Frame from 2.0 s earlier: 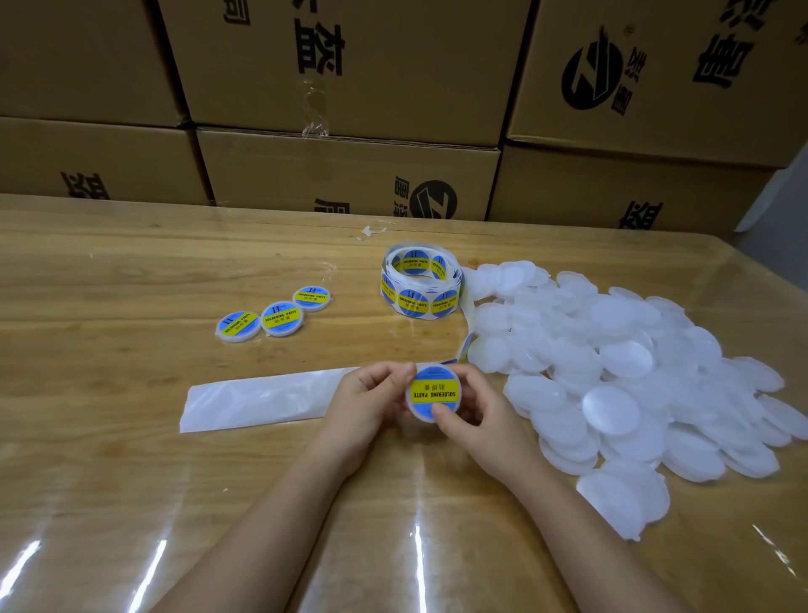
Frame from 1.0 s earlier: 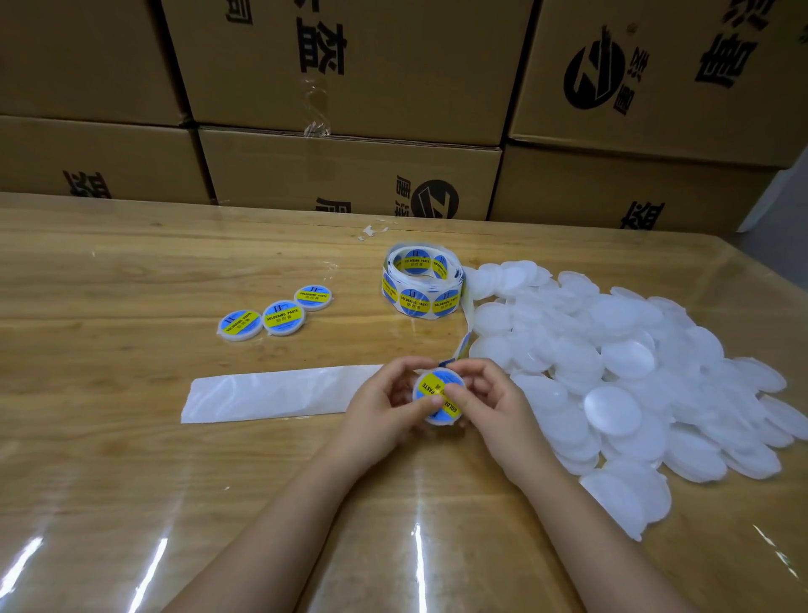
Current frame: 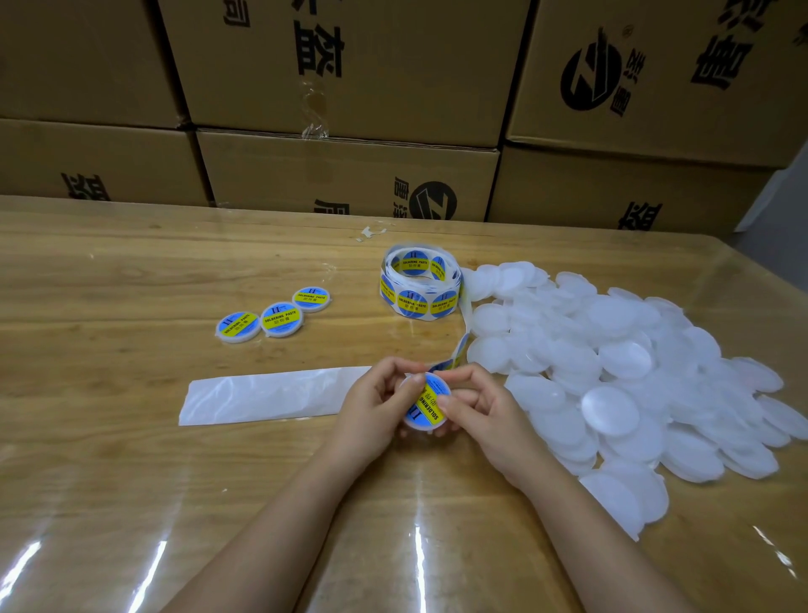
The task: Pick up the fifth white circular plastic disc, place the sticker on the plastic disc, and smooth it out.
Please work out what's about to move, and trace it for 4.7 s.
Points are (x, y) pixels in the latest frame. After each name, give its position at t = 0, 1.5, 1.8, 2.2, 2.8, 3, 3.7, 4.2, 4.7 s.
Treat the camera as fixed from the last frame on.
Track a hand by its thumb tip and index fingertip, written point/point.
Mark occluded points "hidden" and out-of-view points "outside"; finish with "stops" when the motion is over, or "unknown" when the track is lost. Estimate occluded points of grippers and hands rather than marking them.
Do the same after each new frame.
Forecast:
white plastic disc with blue-yellow label: (425, 402) (438, 387) (436, 388) (435, 392) (427, 417) (426, 414) (426, 404) (429, 412) (433, 418)
left hand: (420, 376)/(429, 375) (436, 390)/(433, 359) (425, 382)/(429, 360) (425, 382)/(430, 366) (426, 378)/(426, 391) (423, 376)/(424, 388) (434, 384)/(436, 371) (424, 377)/(435, 385) (431, 385)/(441, 384)
right hand: (437, 397)/(431, 385) (436, 396)/(430, 378) (448, 386)/(427, 377) (444, 389)/(429, 394) (431, 392)/(421, 411) (427, 406)/(415, 392) (435, 400)/(418, 377) (436, 399)/(423, 402) (436, 385)/(439, 414)

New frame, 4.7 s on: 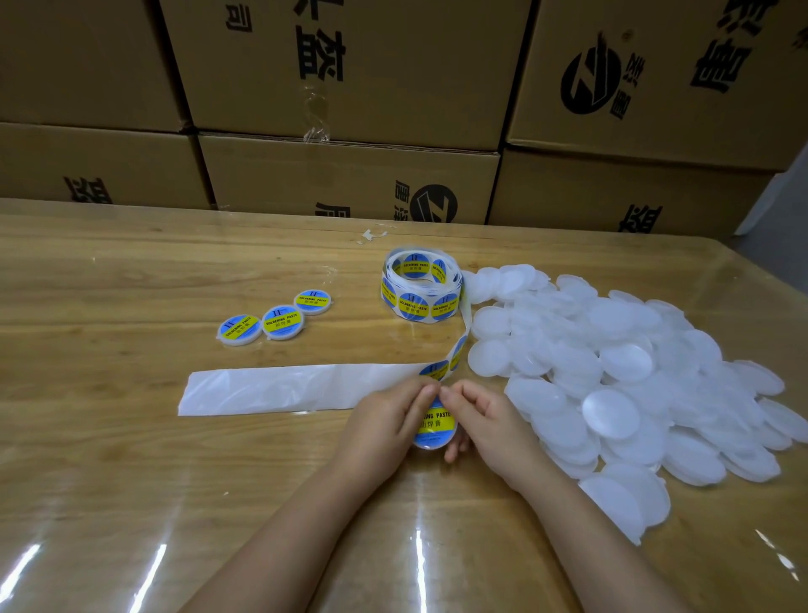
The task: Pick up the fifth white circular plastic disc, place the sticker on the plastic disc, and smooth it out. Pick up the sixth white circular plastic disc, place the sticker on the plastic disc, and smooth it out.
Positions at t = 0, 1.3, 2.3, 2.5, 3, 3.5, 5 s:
white plastic disc with blue-yellow label: (434, 421) (436, 379) (269, 346) (268, 348) (271, 336) (267, 331) (267, 331)
white plastic disc with blue-yellow label: (283, 322) (283, 322) (283, 322) (283, 322) (280, 307) stops
left hand: (432, 388)/(442, 387) (449, 411)/(429, 349) (274, 358)/(244, 349) (264, 366)/(256, 358) (303, 353)/(281, 341) (296, 350)/(286, 356) (420, 372)/(434, 402)
right hand: (437, 388)/(440, 417) (455, 376)/(444, 384) (452, 376)/(438, 393) (451, 377)/(439, 394) (453, 379)/(440, 394) (468, 371)/(452, 391) (512, 409)/(498, 366)

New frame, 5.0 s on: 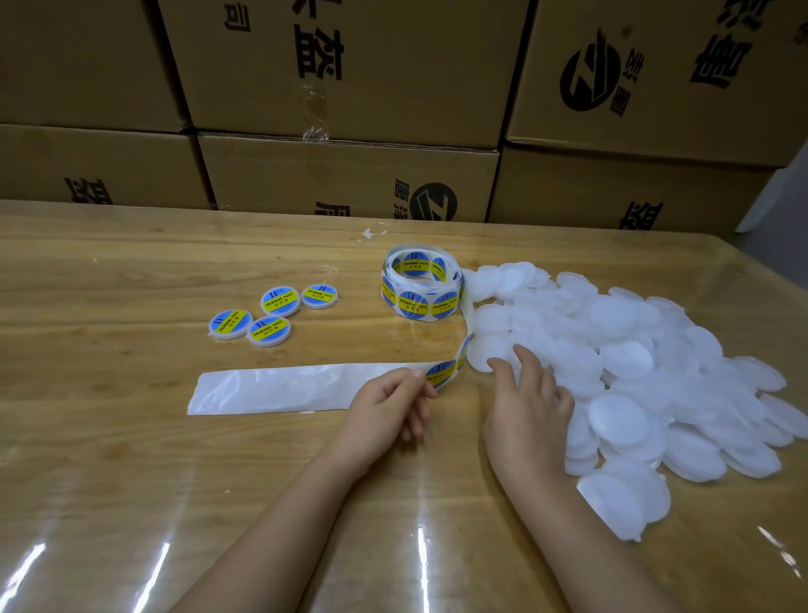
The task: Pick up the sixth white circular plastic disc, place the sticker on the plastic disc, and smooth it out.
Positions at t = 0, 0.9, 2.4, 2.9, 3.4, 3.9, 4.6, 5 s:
white circular plastic disc: (540, 396) (429, 371) (423, 355) (417, 353) (388, 340) (419, 358) (404, 365) (403, 366)
round blue-yellow sticker: (439, 373) hidden (423, 415) (429, 417) (408, 416) (401, 430) (394, 431) (420, 416)
left hand: (420, 370)/(434, 400) (421, 379)/(422, 377) (412, 365)/(402, 388) (411, 367)/(400, 388) (383, 347)/(385, 369) (412, 365)/(400, 388) (405, 368)/(387, 391) (399, 369)/(383, 394)
right hand: (512, 406)/(499, 364) (433, 399)/(449, 344) (444, 403)/(434, 405) (469, 396)/(462, 400) (439, 408)/(431, 409) (431, 405)/(420, 407) (420, 414)/(401, 402) (441, 394)/(429, 392)

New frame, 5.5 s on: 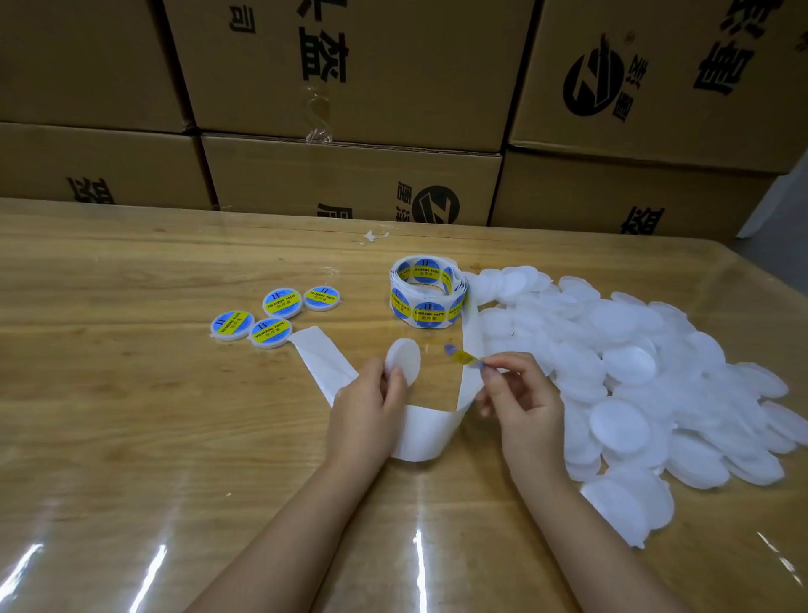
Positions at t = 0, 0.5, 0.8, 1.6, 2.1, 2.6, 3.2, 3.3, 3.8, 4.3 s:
white circular plastic disc: (403, 363) (431, 363) (435, 365) (440, 368) (441, 368) (443, 370) (444, 371) (444, 371) (452, 378) (447, 372)
round blue-yellow sticker: (463, 356) (467, 356) (458, 361) (448, 369) (446, 370) (448, 371) (449, 373) (449, 374) (458, 379) (450, 372)
left hand: (394, 367)/(385, 395) (425, 376)/(434, 382) (429, 379)/(438, 382) (432, 384)/(443, 384) (432, 385)/(443, 384) (436, 388)/(445, 388) (438, 388)/(446, 387) (437, 390)/(445, 391) (449, 397)/(437, 407) (436, 390)/(445, 397)
right hand: (485, 367)/(483, 364) (484, 367)/(484, 358) (478, 370)/(476, 360) (466, 377)/(464, 367) (463, 379)/(461, 369) (464, 379)/(462, 370) (462, 379)/(461, 371) (462, 379)/(461, 372) (460, 382)/(464, 378) (448, 387)/(467, 364)

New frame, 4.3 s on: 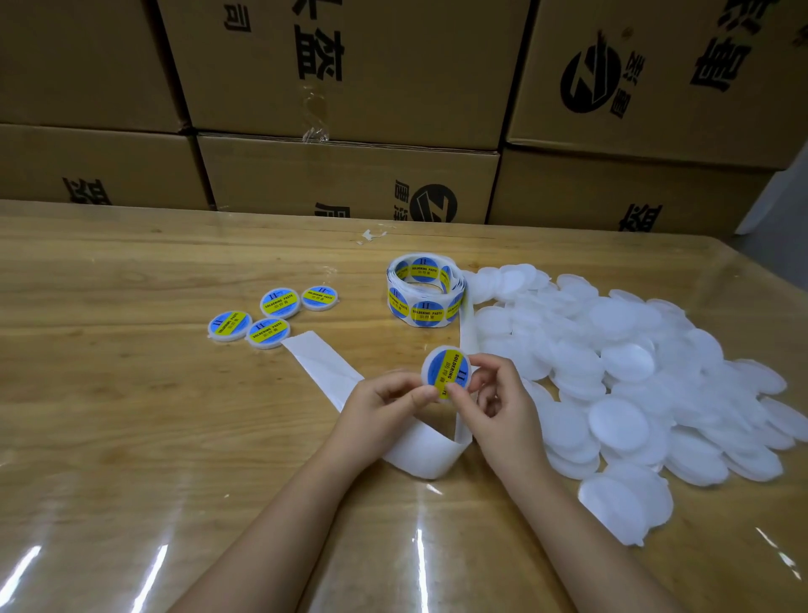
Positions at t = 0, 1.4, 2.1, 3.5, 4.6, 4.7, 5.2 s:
white circular plastic disc: (446, 372) (458, 401) (444, 374) (434, 382) (432, 378) (432, 377) (439, 380)
round blue-yellow sticker: (448, 372) (460, 401) (444, 374) (434, 382) (432, 379) (432, 378) (439, 382)
left hand: (435, 389)/(443, 396) (442, 402)/(448, 416) (428, 381)/(437, 377) (415, 370)/(426, 387) (438, 396)/(429, 375) (433, 392)/(432, 368) (431, 388)/(438, 362)
right hand: (447, 386)/(465, 363) (448, 386)/(459, 365) (450, 393)/(455, 352) (448, 388)/(443, 357) (447, 389)/(445, 356) (447, 388)/(446, 354) (443, 389)/(450, 360)

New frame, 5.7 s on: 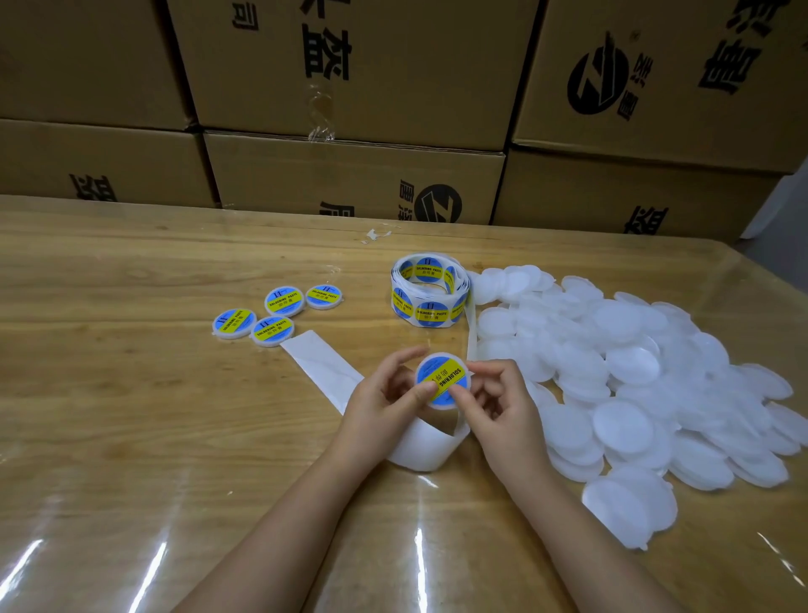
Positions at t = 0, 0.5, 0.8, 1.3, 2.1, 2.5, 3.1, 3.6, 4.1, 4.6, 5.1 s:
white circular plastic disc: (443, 380) (439, 386) (440, 387) (443, 383) (437, 398) (450, 386) (448, 379) (444, 385) (442, 386) (436, 383) (436, 384)
round blue-yellow sticker: (443, 380) (439, 386) (440, 387) (443, 383) (437, 398) (450, 387) (450, 381) (444, 385) (442, 387) (436, 383) (436, 384)
left hand: (437, 382)/(435, 351) (424, 375)/(436, 354) (424, 376)/(437, 355) (438, 389)/(435, 357) (425, 376)/(445, 363) (448, 406)/(438, 356) (446, 400)/(437, 371) (424, 377)/(435, 354) (431, 381)/(437, 357) (423, 372)/(432, 351) (422, 372)/(434, 352)
right hand: (451, 387)/(464, 370) (447, 391)/(447, 361) (448, 390)/(447, 363) (454, 384)/(455, 360) (443, 393)/(442, 372) (459, 380)/(463, 369) (448, 388)/(458, 379) (437, 398)/(451, 349) (452, 384)/(452, 364) (446, 392)/(448, 361) (447, 392)/(449, 364)

